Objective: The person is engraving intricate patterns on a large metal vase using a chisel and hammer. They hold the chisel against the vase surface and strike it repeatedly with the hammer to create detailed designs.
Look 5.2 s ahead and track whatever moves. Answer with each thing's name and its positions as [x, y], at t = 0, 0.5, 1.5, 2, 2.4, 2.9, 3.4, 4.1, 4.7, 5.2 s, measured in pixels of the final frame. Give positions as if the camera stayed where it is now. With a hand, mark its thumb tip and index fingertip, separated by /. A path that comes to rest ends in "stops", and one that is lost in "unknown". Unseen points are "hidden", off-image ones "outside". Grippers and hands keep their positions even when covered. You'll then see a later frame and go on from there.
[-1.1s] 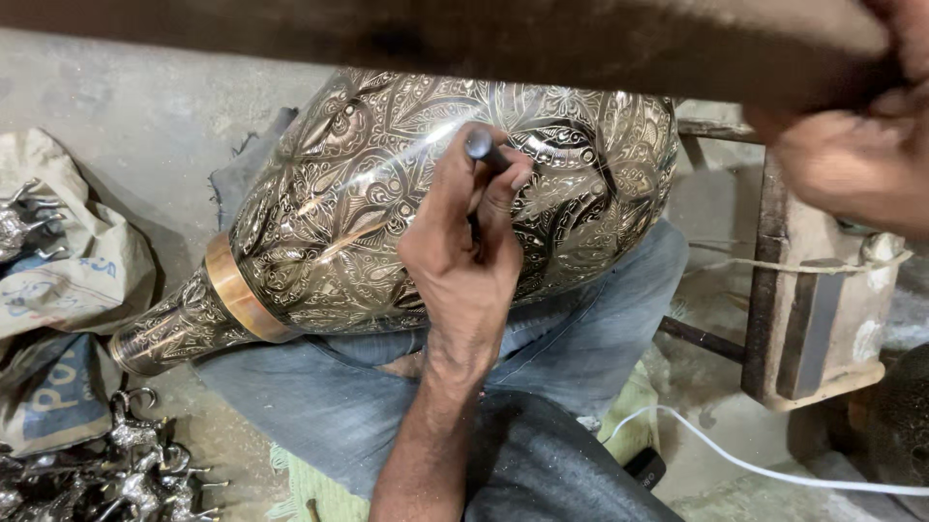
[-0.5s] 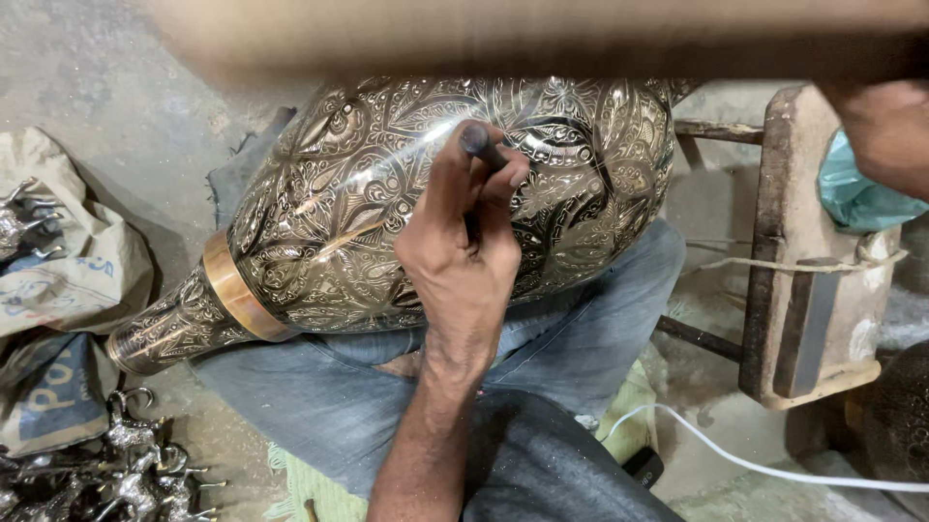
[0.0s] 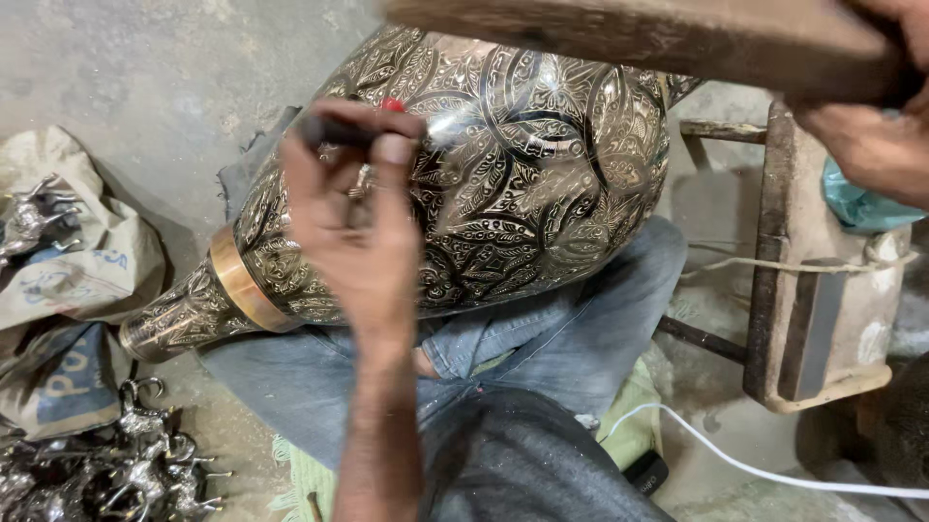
metal chisel: [343, 132] [513, 106] [535, 129] [542, 126] [542, 119] [542, 117] [554, 116] [564, 120] [577, 127] [573, 115]
wooden mallet stick: [653, 38] [709, 131] [662, 35] [758, 50] [781, 56] [760, 62] [828, 76] [711, 83] [684, 84] [665, 87]
large engraved metal vase: [443, 188] [455, 188] [508, 183] stops
left hand: [399, 138]/[382, 116] [524, 141]/[514, 84] [527, 146]/[539, 108] [526, 145]/[546, 111] [525, 141]/[546, 108] [528, 141]/[547, 111] [525, 133]/[557, 104] [539, 142]/[565, 108] [550, 148]/[578, 115] [547, 144]/[580, 97]
right hand: [773, 130]/[779, 76] [740, 225]/[768, 177] [721, 126]/[739, 81] [752, 119]/[751, 73] [742, 103]/[739, 65] [755, 112]/[764, 69] [743, 105]/[765, 75] [737, 125]/[754, 89] [743, 138]/[761, 104] [765, 144]/[760, 117]

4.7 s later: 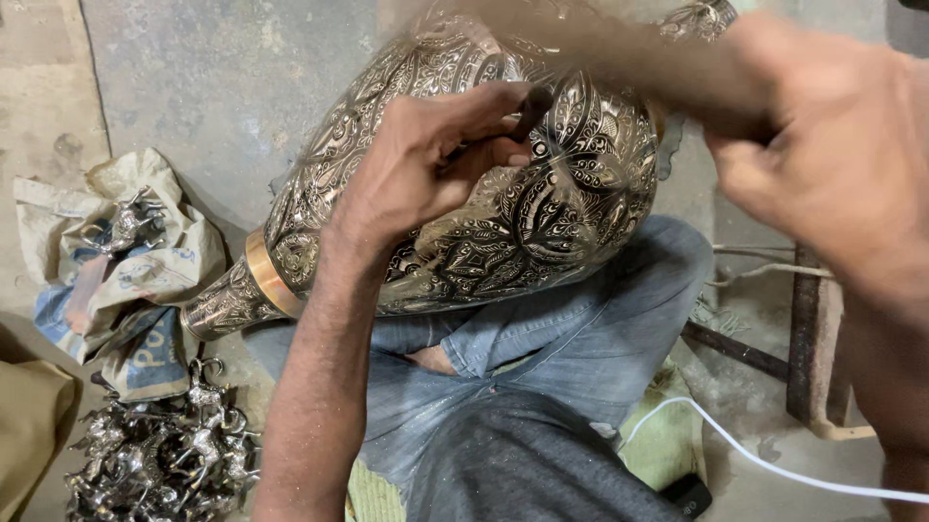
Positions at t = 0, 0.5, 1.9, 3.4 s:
metal chisel: [531, 115] [525, 104] [498, 92] [521, 109]
wooden mallet stick: [631, 61] [646, 70] [715, 84] [787, 62]
left hand: [510, 138]/[528, 103] [508, 135]/[524, 84] [504, 127]/[499, 69] [502, 132]/[512, 86]
right hand: [704, 112]/[714, 73] [764, 121]/[754, 92] [721, 174]/[763, 136] [741, 127]/[745, 69]

